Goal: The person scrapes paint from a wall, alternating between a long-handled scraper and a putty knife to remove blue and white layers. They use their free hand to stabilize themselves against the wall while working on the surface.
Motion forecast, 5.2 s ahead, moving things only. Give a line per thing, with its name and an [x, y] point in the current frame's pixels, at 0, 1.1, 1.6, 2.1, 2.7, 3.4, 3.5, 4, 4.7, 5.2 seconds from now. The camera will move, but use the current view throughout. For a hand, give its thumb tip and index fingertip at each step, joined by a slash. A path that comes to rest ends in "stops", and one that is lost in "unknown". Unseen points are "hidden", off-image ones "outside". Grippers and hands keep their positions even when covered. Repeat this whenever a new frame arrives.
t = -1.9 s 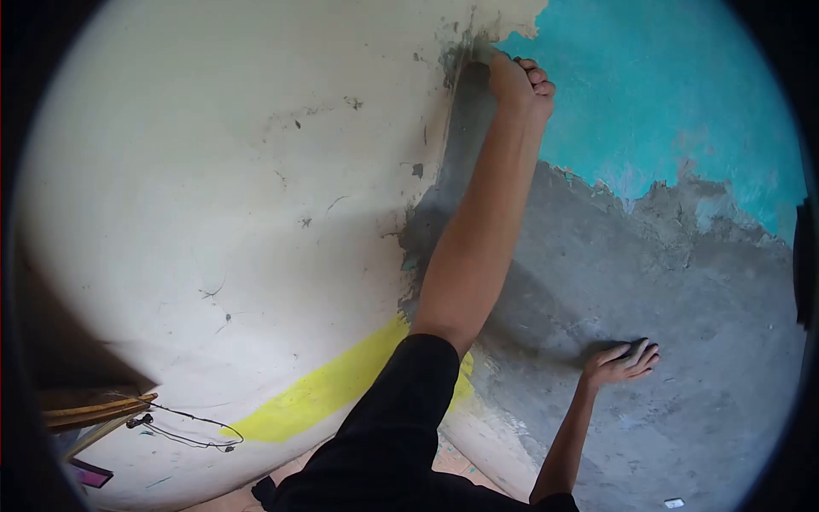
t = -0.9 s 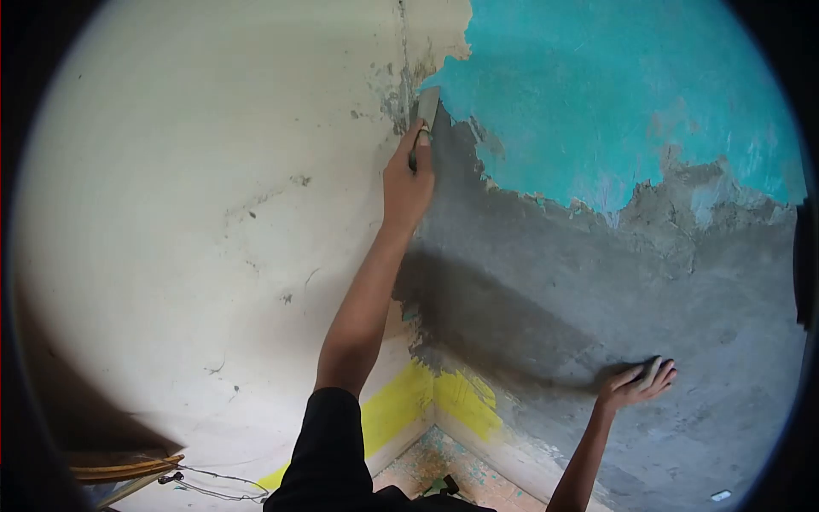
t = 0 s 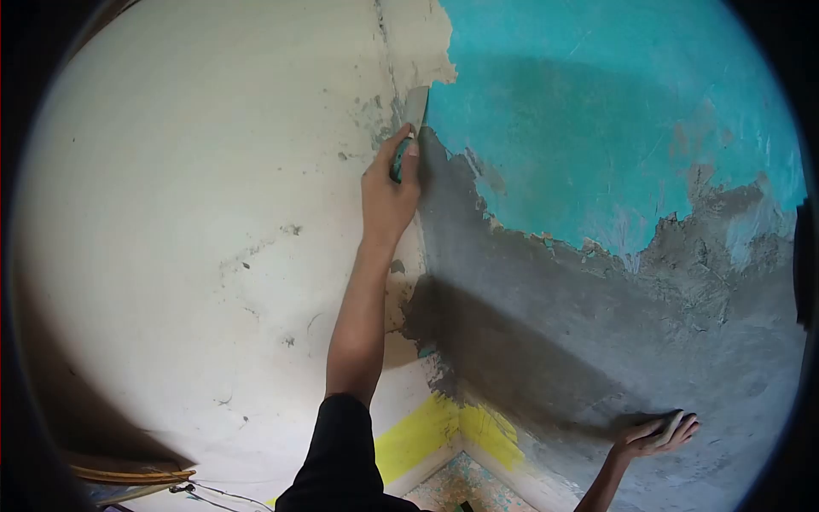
green-handled putty knife: [409, 132] [409, 143] [431, 168] [474, 275] [429, 110] [413, 116] [392, 120] [403, 133] [392, 124] [392, 132]
left hand: [413, 146]/[407, 127] [410, 162]/[413, 161] [443, 191]/[428, 175] [480, 306]/[485, 281] [582, 411]/[534, 376] stops
right hand: [663, 424]/[684, 413] [664, 423]/[684, 411] [662, 420]/[685, 411] [485, 315]/[489, 295] [462, 110]/[433, 93] [441, 124]/[441, 120] [425, 121]/[422, 119] [427, 142]/[431, 147] [418, 107]/[399, 108] [414, 121]/[395, 122]

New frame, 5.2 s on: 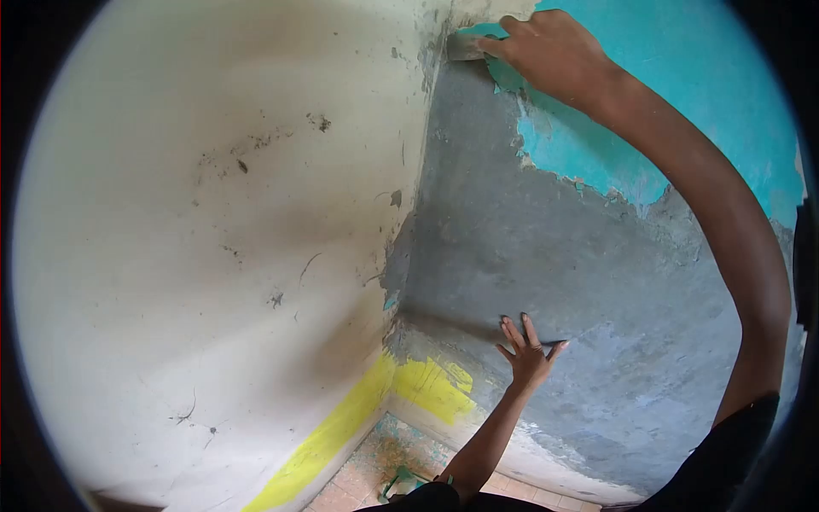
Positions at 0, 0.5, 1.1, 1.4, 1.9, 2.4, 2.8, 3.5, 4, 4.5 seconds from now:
green-handled putty knife: [481, 47] [518, 48] [485, 49] [482, 59] [562, 63] [572, 62] [561, 44] [554, 34] [558, 69] [531, 43]
right hand: [516, 47]/[488, 40] [562, 58]/[532, 46] [518, 70]/[503, 59] [514, 84]/[501, 73] [594, 107]/[582, 75] [595, 104]/[592, 81] [586, 84]/[583, 69] [576, 73]/[568, 61] [573, 110]/[570, 87] [548, 77]/[548, 58]

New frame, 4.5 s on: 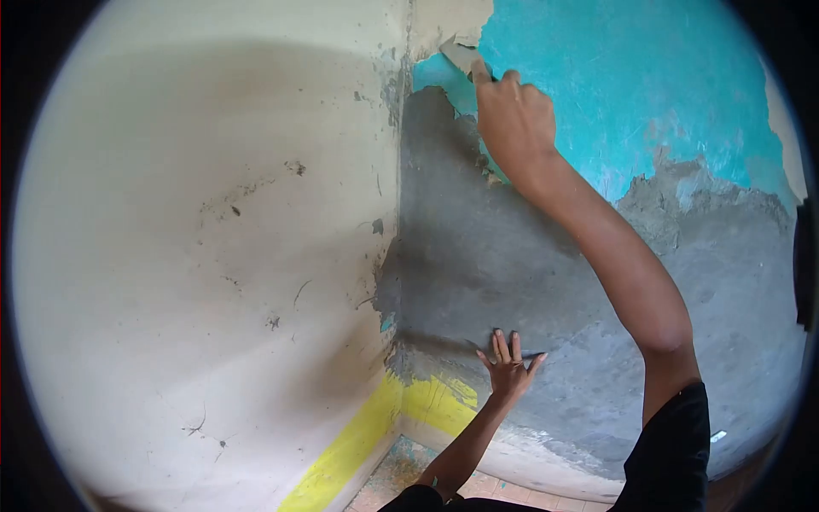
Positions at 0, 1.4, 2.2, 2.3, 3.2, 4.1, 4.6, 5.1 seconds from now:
green-handled putty knife: [475, 68] [518, 36] [504, 6] outside [485, 59] [465, 52] [483, 75] [472, 64]
right hand: [494, 97]/[492, 79] [538, 72]/[536, 66] [522, 30]/[513, 15] [514, 19]/[506, 7] [506, 95]/[504, 91] [488, 83]/[480, 67] [494, 104]/[491, 103] [487, 89]/[477, 77]

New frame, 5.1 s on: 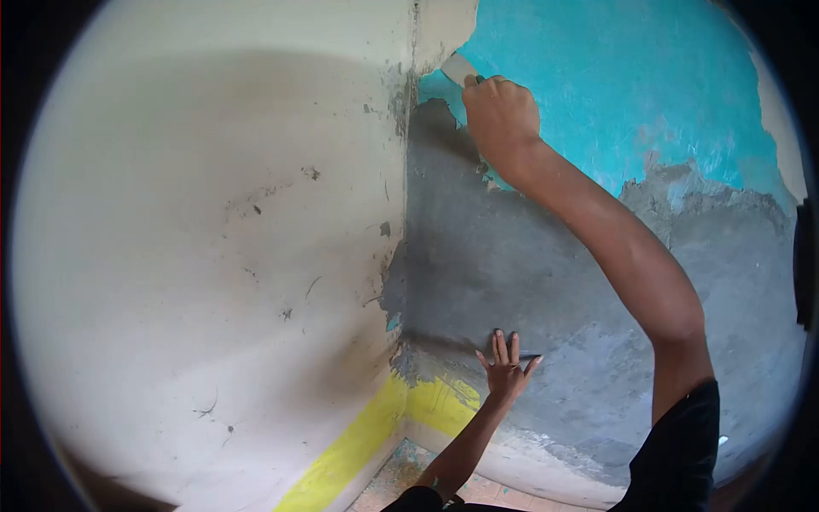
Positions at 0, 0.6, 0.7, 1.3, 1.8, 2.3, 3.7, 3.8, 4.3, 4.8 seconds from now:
green-handled putty knife: [470, 79] [480, 91] [494, 107] [479, 185] [442, 103] [438, 104] [431, 99] [437, 80] [442, 107] [449, 58]
right hand: [483, 102]/[474, 92] [497, 117]/[487, 92] [520, 139]/[513, 109] [530, 285]/[539, 246] [627, 338]/[647, 328] stops

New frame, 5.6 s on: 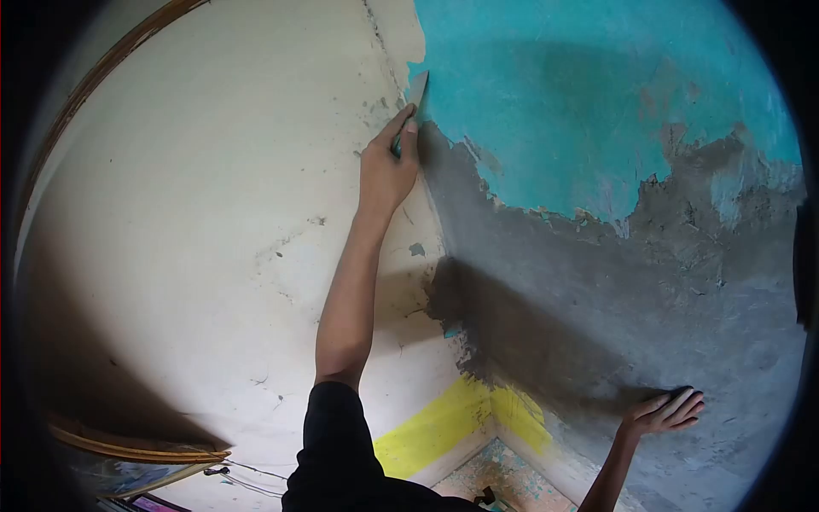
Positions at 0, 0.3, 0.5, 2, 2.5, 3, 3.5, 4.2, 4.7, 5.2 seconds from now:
green-handled putty knife: [413, 106] [403, 91] [407, 82] [415, 87] [404, 51] [406, 47] outside outside outside outside
left hand: [411, 124]/[407, 107] [400, 111]/[398, 97] [409, 98]/[407, 86] [410, 105]/[407, 86] [403, 69]/[402, 60] [402, 66]/[402, 56] [389, 12]/[386, 5] [394, 9]/[392, 6] [404, 8]/[407, 15] outside/[404, 16]

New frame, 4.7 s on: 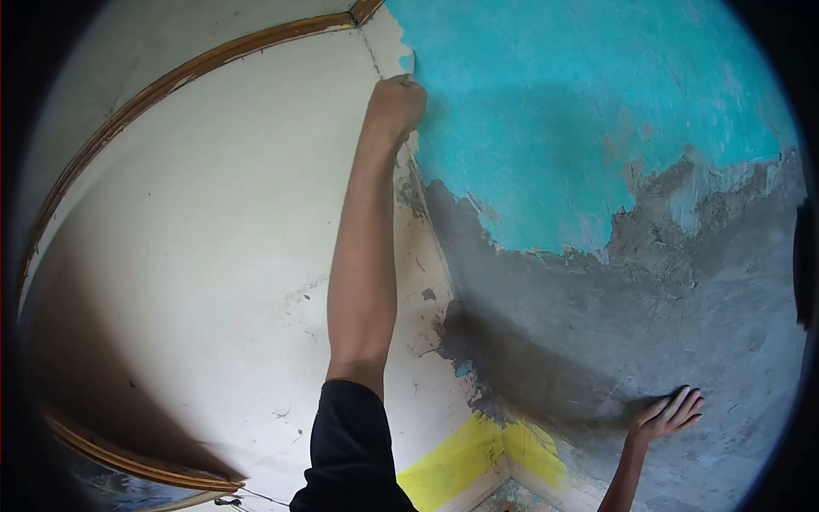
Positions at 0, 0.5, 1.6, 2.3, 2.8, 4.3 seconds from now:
green-handled putty knife: [409, 73] [400, 61] [399, 56] [392, 50] [398, 57] [379, 28]
left hand: [415, 84]/[416, 87] [406, 74]/[414, 89] [407, 65]/[410, 86] [393, 63]/[397, 63] [397, 65]/[401, 61] [388, 36]/[381, 34]

